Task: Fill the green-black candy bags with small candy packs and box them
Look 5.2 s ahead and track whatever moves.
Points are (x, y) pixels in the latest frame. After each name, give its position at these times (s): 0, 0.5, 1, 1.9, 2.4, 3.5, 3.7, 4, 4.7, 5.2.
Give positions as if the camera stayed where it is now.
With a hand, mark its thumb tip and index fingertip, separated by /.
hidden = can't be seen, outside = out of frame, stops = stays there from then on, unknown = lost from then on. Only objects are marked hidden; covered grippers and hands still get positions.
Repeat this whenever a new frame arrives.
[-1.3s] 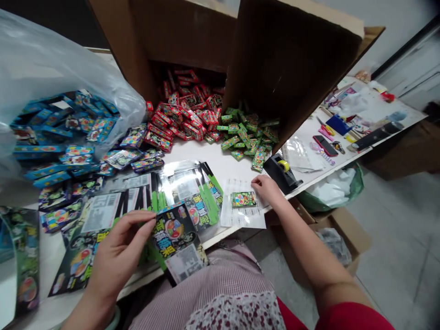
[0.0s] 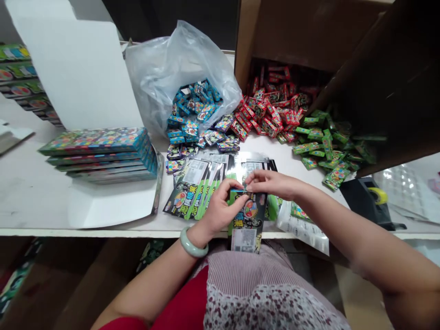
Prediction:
green-black candy bag: (247, 222) (96, 121) (78, 134) (81, 129) stops
green-black candy bag: hidden (251, 200) (253, 194) (239, 192) (226, 192) (235, 182) (250, 170) (243, 179) (227, 192) (239, 182)
left hand: (246, 197)/(242, 189) (42, 155)/(15, 121) (114, 153)/(109, 132) (240, 175)/(243, 169) (223, 171)/(231, 168) (224, 167)/(227, 161) (231, 185)/(229, 173) (224, 187)/(225, 178) (217, 177)/(224, 174) (228, 187)/(227, 181)
right hand: (246, 190)/(247, 188) (246, 182)/(245, 181) (257, 170)/(254, 166) (249, 171)/(251, 160) (257, 164)/(261, 154) (244, 181)/(239, 171) (248, 167)/(247, 162) (246, 192)/(241, 181) (240, 197)/(247, 198) (245, 189)/(253, 191)

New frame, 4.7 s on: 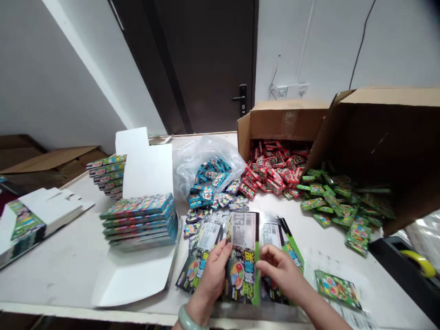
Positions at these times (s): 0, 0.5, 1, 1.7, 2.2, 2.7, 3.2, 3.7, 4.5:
green-black candy bag: (242, 258) (252, 247) (260, 263) (259, 292) (269, 313) (262, 312) (261, 317) (266, 306) (278, 309)
left hand: (232, 241)/(239, 238) (243, 252)/(243, 244) (250, 245)/(244, 238) (244, 251)/(238, 232) (247, 254)/(250, 257) (248, 253)/(247, 254) (248, 268)/(248, 267) (247, 251)/(245, 250) (264, 257)/(260, 252)
right hand: (254, 263)/(262, 265) (258, 254)/(268, 257) (272, 256)/(277, 252) (276, 272)/(276, 241) (278, 258)/(281, 264) (269, 256)/(270, 256) (273, 270)/(272, 270) (300, 250)/(294, 234) (319, 253)/(322, 259)

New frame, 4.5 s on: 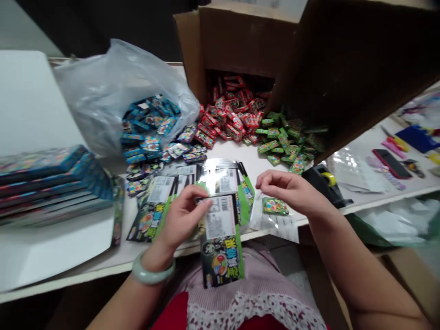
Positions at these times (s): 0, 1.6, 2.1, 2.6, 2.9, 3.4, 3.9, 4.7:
green-black candy bag: (221, 241) hidden (198, 194) (198, 193) (196, 193) (195, 201) (194, 204) (196, 206)
small green candy pack: (298, 165) (286, 165) (258, 166) (255, 164) (235, 173) (227, 188) (228, 194) (229, 200)
right hand: (261, 188)/(264, 192) (289, 163)/(290, 160) (267, 161)/(264, 160) (253, 173)/(257, 156) (242, 188)/(231, 164) (239, 197)/(217, 177) (238, 201)/(225, 186) (234, 208)/(224, 190)

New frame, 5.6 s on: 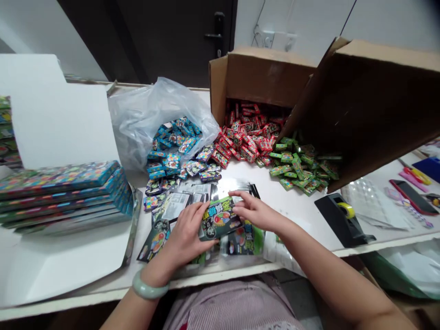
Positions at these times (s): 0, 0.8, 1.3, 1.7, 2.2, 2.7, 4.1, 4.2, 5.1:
green-black candy bag: (212, 222) (192, 213) (201, 217) (210, 221) (199, 222) (185, 221) (184, 225) (180, 225) (199, 220)
small red candy pack: hidden (251, 161) (256, 182) (244, 213) hidden hidden hidden hidden hidden
small blue candy pack: hidden hidden hidden hidden hidden hidden (168, 168) (166, 168) (235, 187)
left hand: (210, 237)/(209, 203) (196, 227)/(189, 195) (203, 232)/(199, 199) (210, 238)/(207, 202) (203, 240)/(195, 203) (190, 239)/(179, 203) (184, 248)/(171, 207) (182, 247)/(168, 207) (203, 237)/(193, 204)
right hand: (235, 205)/(229, 194) (254, 162)/(254, 161) (258, 188)/(259, 169) (243, 214)/(237, 197) (229, 193)/(223, 198) (217, 176)/(214, 174) (176, 180)/(172, 171) (168, 179)/(162, 166) (240, 197)/(250, 196)

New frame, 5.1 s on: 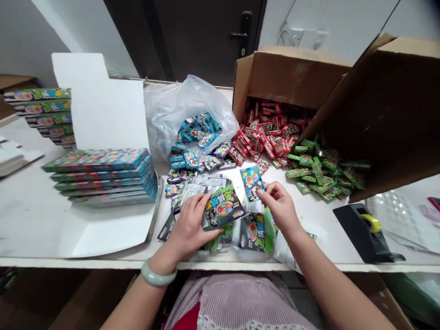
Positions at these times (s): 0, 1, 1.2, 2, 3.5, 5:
green-black candy bag: (215, 209) (219, 218) (233, 243) (229, 249) (241, 249) (235, 254)
left hand: (217, 226)/(211, 194) (224, 228)/(212, 198) (220, 225)/(212, 200) (221, 220)/(219, 223) (228, 218)/(227, 215) (229, 221)/(229, 221)
right hand: (257, 192)/(266, 192) (239, 214)/(236, 197) (248, 215)/(255, 199) (237, 221)/(241, 222) (308, 219)/(307, 221) (235, 214)/(241, 218)

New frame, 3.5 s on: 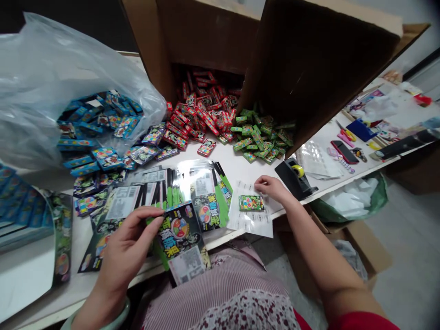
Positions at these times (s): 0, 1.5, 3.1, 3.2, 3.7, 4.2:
green-black candy bag: (184, 245) (170, 257) outside outside outside hidden
stack of filled candy bags: (17, 211) (17, 211) (17, 211) outside hidden outside
clear sticker sheet: (251, 209) (229, 229) hidden hidden hidden hidden
left hand: (162, 219)/(161, 215) (157, 224)/(160, 223) outside outside unknown
right hand: (254, 187)/(254, 188) (164, 212)/(173, 214) unknown

